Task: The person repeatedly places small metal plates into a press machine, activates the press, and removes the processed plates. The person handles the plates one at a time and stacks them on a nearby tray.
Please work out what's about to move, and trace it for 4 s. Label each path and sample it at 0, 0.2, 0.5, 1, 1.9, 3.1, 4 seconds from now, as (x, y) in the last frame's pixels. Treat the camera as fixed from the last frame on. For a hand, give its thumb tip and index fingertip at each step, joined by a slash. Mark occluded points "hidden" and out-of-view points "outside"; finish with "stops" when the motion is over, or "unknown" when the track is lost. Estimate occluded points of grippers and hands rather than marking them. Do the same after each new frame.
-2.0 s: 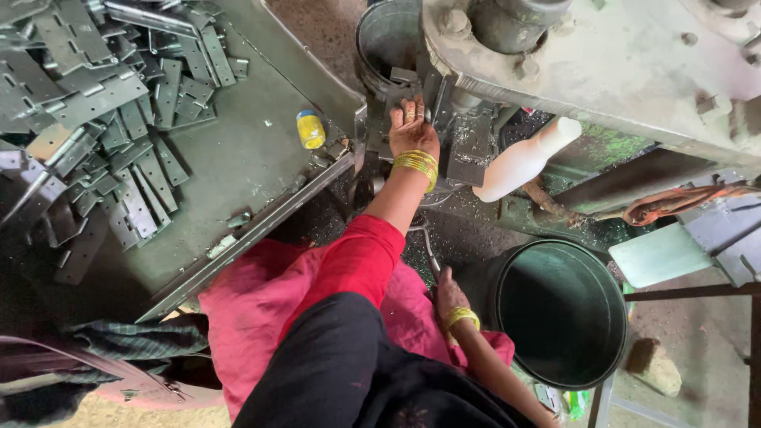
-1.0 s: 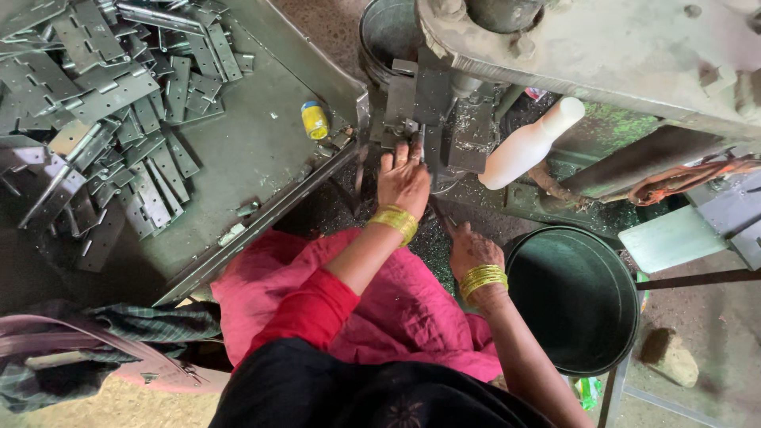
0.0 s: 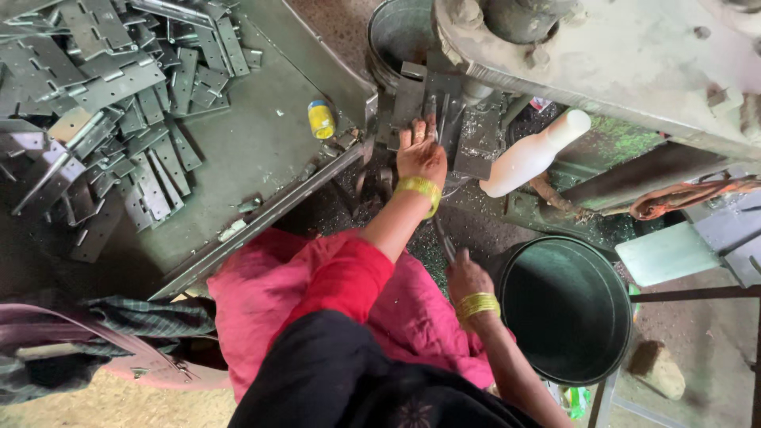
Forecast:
metal press lever: (445, 238) (438, 241) (446, 231) (453, 231) (453, 224) (456, 223) (449, 230)
steel hinge plate: (433, 121) (435, 98) (431, 96) hidden hidden hidden hidden
steel hinge plate: hidden hidden hidden hidden (273, 144) (264, 138) (433, 141)
left hand: (431, 146)/(428, 122) (438, 136)/(435, 121) (428, 120)/(421, 95) (274, 160)/(273, 151) (279, 170)/(261, 156) (253, 149)/(224, 133) (431, 167)/(432, 166)
right hand: (450, 268)/(461, 263) (442, 265)/(452, 257) (454, 270)/(466, 258) (460, 261)/(475, 253) (460, 252)/(474, 243) (458, 250)/(475, 244) (452, 268)/(463, 260)

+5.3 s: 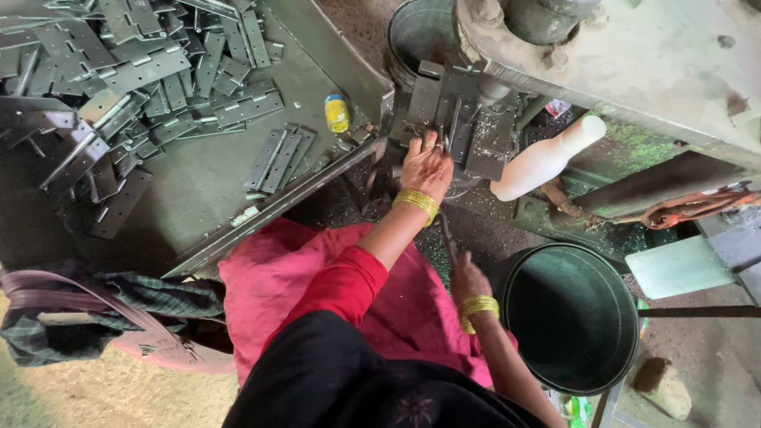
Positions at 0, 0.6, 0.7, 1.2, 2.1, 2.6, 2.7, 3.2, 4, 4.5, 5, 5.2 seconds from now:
steel hinge plate: (449, 125) (456, 106) (451, 109) (439, 124) (442, 152) (447, 135) (447, 132) (448, 121) (445, 86) hidden hidden hidden
steel hinge plate: (272, 160) (272, 160) (272, 160) (272, 160) (272, 160) (272, 160) (272, 160) (272, 160) (272, 160) (287, 146) (420, 138) (459, 148)
left hand: (439, 161)/(436, 164) (443, 136)/(441, 135) (443, 141)/(440, 137) (436, 153)/(437, 133) (436, 173)/(435, 167) (442, 166)/(441, 149) (438, 163)/(443, 141) (442, 154)/(439, 139) (438, 124)/(428, 107) (296, 160)/(275, 151) (393, 138)/(388, 154) (454, 173)/(446, 162)
right hand: (452, 268)/(461, 260) (448, 272)/(465, 265) (457, 269)/(469, 265) (455, 254)/(467, 241) (453, 247)/(470, 228) (447, 278)/(460, 261) (447, 277)/(459, 266) (451, 272)/(465, 267) (450, 281)/(460, 274) (462, 246)/(472, 241) (456, 251)/(459, 248) (457, 253)/(467, 244)

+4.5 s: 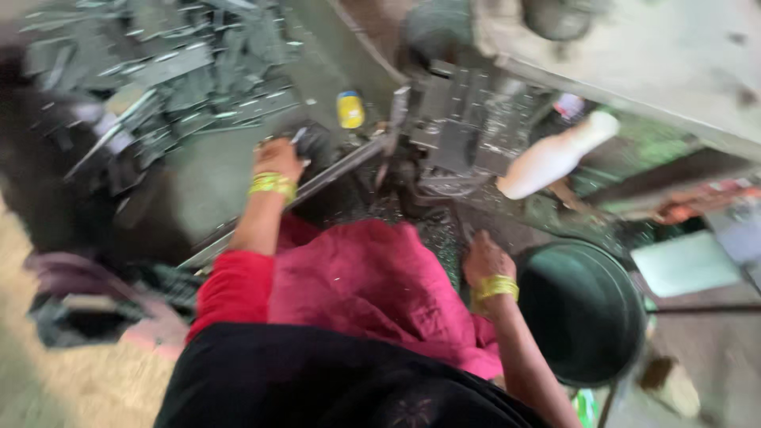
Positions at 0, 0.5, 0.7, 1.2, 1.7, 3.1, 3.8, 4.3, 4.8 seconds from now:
metal press lever: (461, 226) (447, 224) (459, 232) (456, 225) (450, 241) (442, 247) (462, 231) (461, 228) (450, 248)
steel hinge plate: (300, 145) (418, 133) (457, 144) (445, 134) (449, 136) (451, 95) (492, 119) (459, 141) (456, 141)
left hand: (305, 161)/(285, 152) (399, 138)/(394, 154) (459, 173)/(451, 163) (438, 171)/(440, 152) (437, 166)/(439, 150) (448, 126)/(443, 118) (494, 146)/(490, 136) (453, 166)/(447, 164) (439, 158)/(440, 138)
right hand: (467, 243)/(476, 239) (460, 248)/(463, 246) (462, 250)/(472, 242) (466, 254)/(472, 250) (452, 272)/(461, 263) (442, 268)/(453, 262) (458, 238)/(471, 225) (456, 250)/(472, 233) (446, 269)/(458, 262)

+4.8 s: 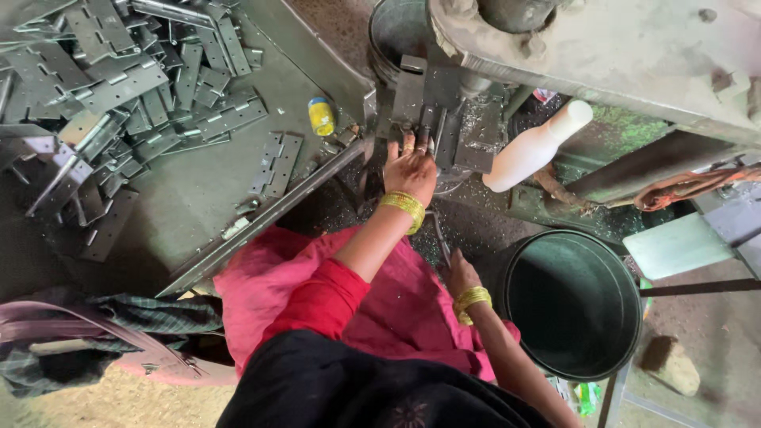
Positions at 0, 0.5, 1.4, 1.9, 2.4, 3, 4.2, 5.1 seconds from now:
metal press lever: (441, 238) (443, 231) (443, 240) (449, 216) (445, 217) (446, 212) (444, 216) (443, 223)
steel hinge plate: (435, 131) (433, 114) (439, 90) hidden hidden hidden hidden hidden
steel hinge plate: (276, 164) (276, 164) (276, 164) (273, 145) (268, 139) (271, 128) (422, 156) (432, 126)
left hand: (422, 147)/(423, 126) (425, 144)/(423, 128) (436, 111)/(431, 84) (281, 149)/(272, 142) (280, 143)/(279, 142) (258, 124)/(250, 108) (425, 174)/(422, 161) (425, 163)/(428, 142)
right hand: (439, 259)/(451, 251) (445, 259)/(459, 254) (452, 256)/(455, 256) (449, 239)/(467, 226) (443, 236)/(462, 222) (445, 236)/(464, 226) (436, 238)/(457, 228) (439, 250)/(454, 247)

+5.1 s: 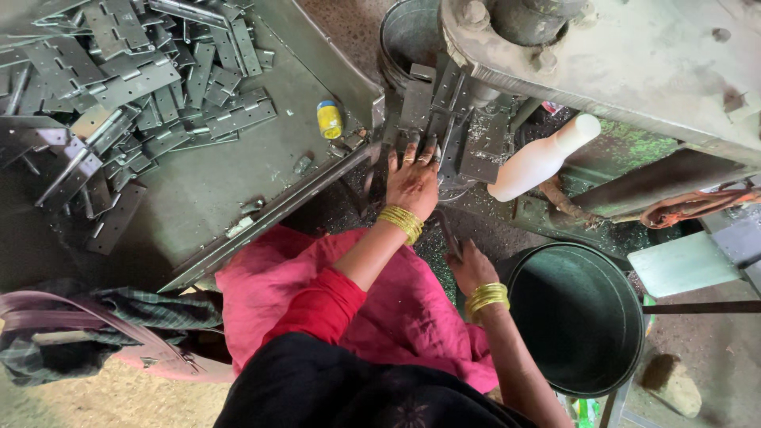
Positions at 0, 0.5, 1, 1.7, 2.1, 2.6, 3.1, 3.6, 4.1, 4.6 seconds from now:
steel hinge plate: (440, 137) (442, 108) (439, 111) (446, 94) (441, 74) (449, 159) (451, 125) (443, 131) (443, 138) (442, 130)
left hand: (432, 172)/(436, 151) (423, 148)/(427, 126) (433, 142)/(434, 123) (443, 125)/(441, 106) (440, 126)/(440, 96) (433, 184)/(435, 164) (448, 146)/(447, 139) (440, 149)/(433, 148) (430, 170)/(430, 168) (436, 154)/(432, 157)
right hand: (442, 258)/(456, 256) (442, 261)/(455, 254) (442, 261)/(452, 261) (444, 264)/(457, 263) (451, 262)/(455, 262) (470, 228)/(483, 216) (458, 230)/(468, 220) (449, 243)/(464, 230) (445, 253)/(460, 253) (437, 262)/(450, 262)

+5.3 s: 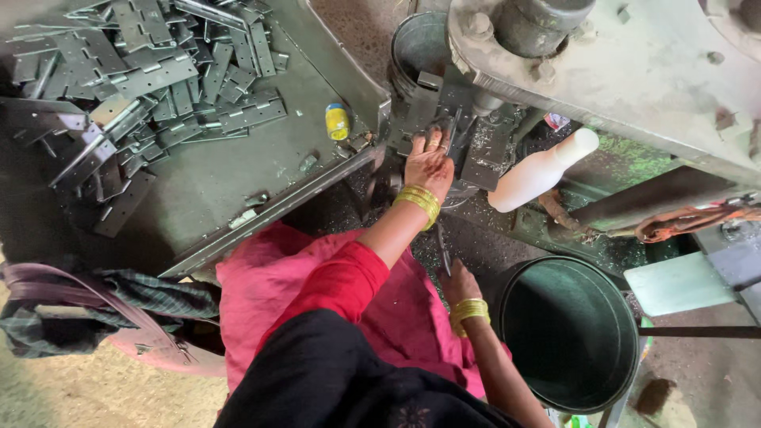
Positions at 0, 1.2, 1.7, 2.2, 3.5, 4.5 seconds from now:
metal press lever: (444, 247) (443, 234) (445, 240) (445, 240) (457, 231) (453, 240)
steel hinge plate: (449, 128) (452, 78) hidden hidden hidden hidden
steel hinge plate: (252, 114) (252, 114) (253, 117) (273, 154) (442, 153) (454, 110)
steel hinge plate: hidden hidden hidden (212, 162) (240, 193) (240, 193)
left hand: (440, 160)/(439, 150) (447, 121)/(444, 96) (271, 130)/(252, 102) (264, 162)/(255, 137) (438, 169)/(441, 155) (446, 139)/(450, 117)
right hand: (440, 266)/(453, 267) (448, 259)/(451, 262) (480, 241)/(489, 234) (489, 235)/(493, 228) (452, 248)/(467, 232) (449, 265)/(462, 264)

